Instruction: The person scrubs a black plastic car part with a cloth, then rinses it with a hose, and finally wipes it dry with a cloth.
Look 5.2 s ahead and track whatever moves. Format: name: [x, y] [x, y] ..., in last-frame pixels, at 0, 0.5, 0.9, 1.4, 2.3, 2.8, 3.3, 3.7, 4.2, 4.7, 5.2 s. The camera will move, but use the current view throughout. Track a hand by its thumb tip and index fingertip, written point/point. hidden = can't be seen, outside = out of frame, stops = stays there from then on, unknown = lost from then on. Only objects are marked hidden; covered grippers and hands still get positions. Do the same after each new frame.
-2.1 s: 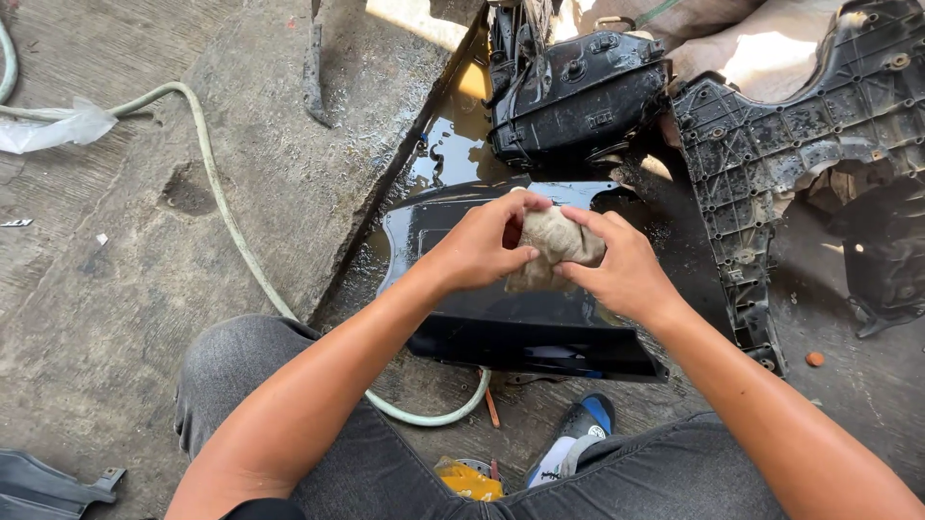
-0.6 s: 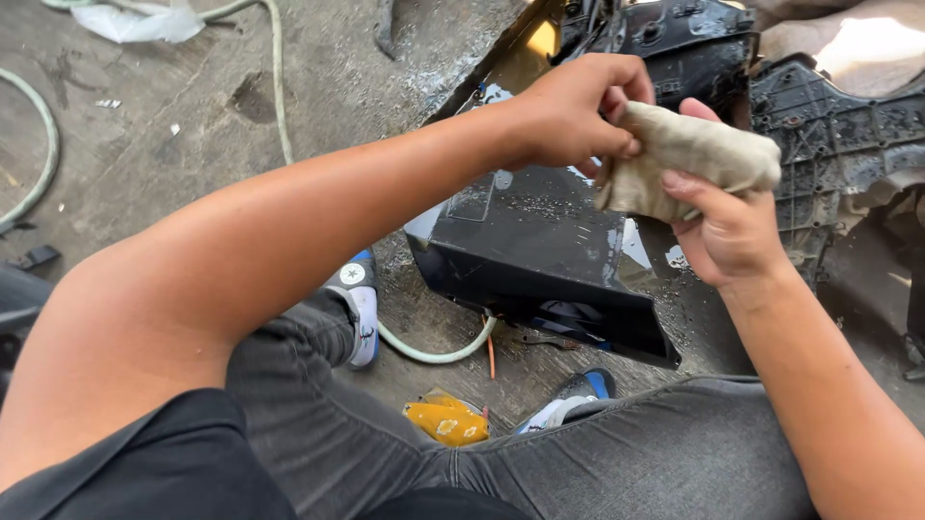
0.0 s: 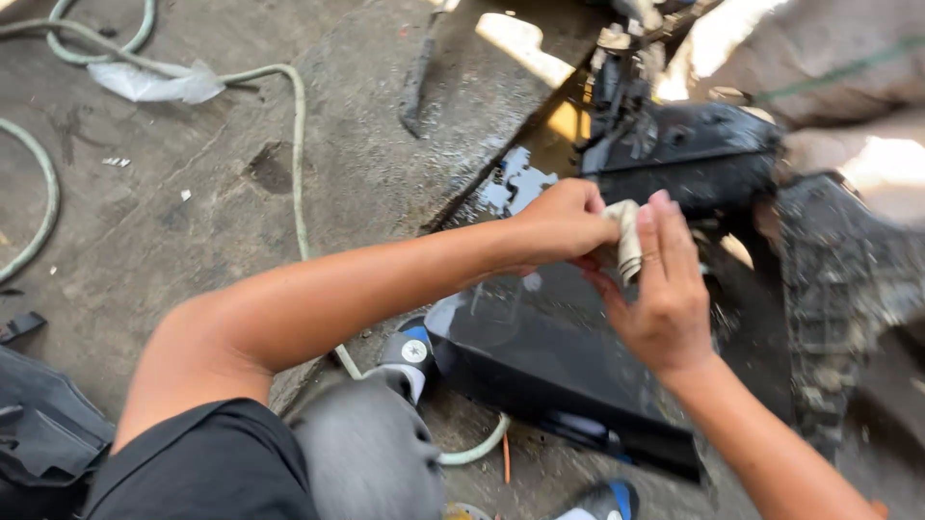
beige cloth: [623, 238] [417, 230] [408, 253] [419, 210] [416, 234] [456, 243] [435, 241] [461, 249] [485, 254] [512, 257] [542, 262]
left hand: [626, 243]/[598, 240] [430, 300]/[429, 289] [439, 308]/[436, 301] [427, 308]/[426, 297] [424, 305]/[419, 298] [423, 305]/[419, 299] [421, 304]/[412, 300] [421, 305]/[413, 301] stops
right hand: [586, 266]/[641, 211] [430, 233]/[416, 219] [412, 248]/[406, 247] [428, 220]/[418, 203] [432, 228]/[409, 217] [466, 233]/[452, 239] [445, 228]/[428, 233] [465, 234]/[456, 242] [492, 243]/[481, 252] [525, 249]/[508, 260] [555, 254]/[539, 266]

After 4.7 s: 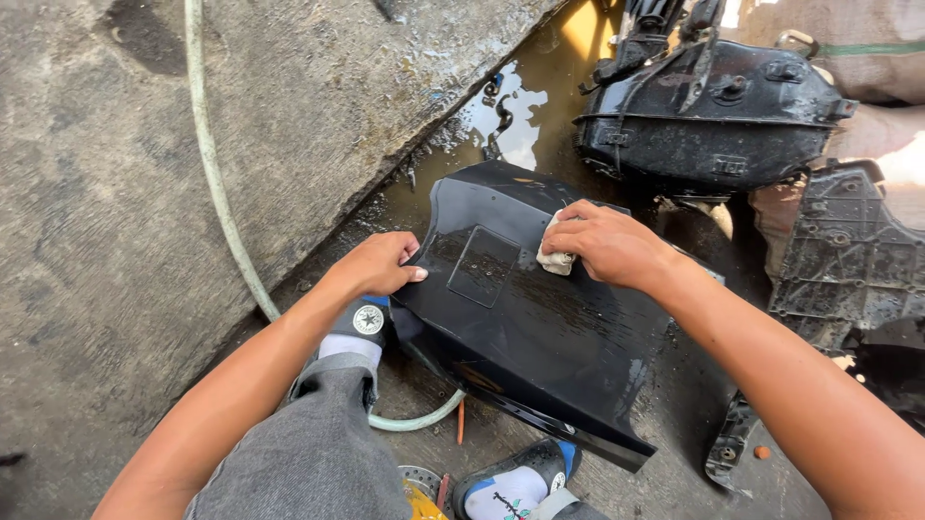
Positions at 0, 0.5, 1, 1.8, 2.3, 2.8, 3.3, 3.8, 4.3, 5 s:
beige cloth: [555, 250] [592, 268] [615, 280] [660, 303] [686, 318] [732, 270] [628, 245] [621, 242] [624, 238] [691, 266]
left hand: [418, 278]/[409, 265] [418, 281]/[406, 270] [413, 283]/[399, 273] stops
right hand: [574, 245]/[548, 253] [611, 262]/[586, 272] [633, 276]/[610, 285] [688, 305]/[657, 307] [718, 324]/[680, 325] [729, 279]/[743, 240] [644, 253]/[620, 242] [636, 250]/[610, 233] [637, 245]/[615, 226] [704, 284]/[676, 258]

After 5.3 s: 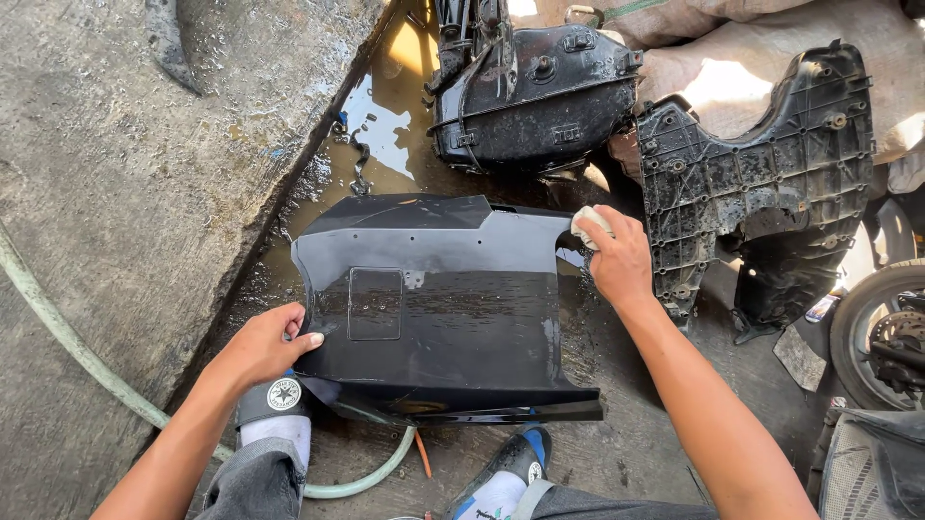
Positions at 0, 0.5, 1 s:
beige cloth: [588, 225] [580, 223] [493, 231]
right hand: [607, 243]/[578, 224] [591, 242]/[573, 213] [505, 244]/[485, 213]

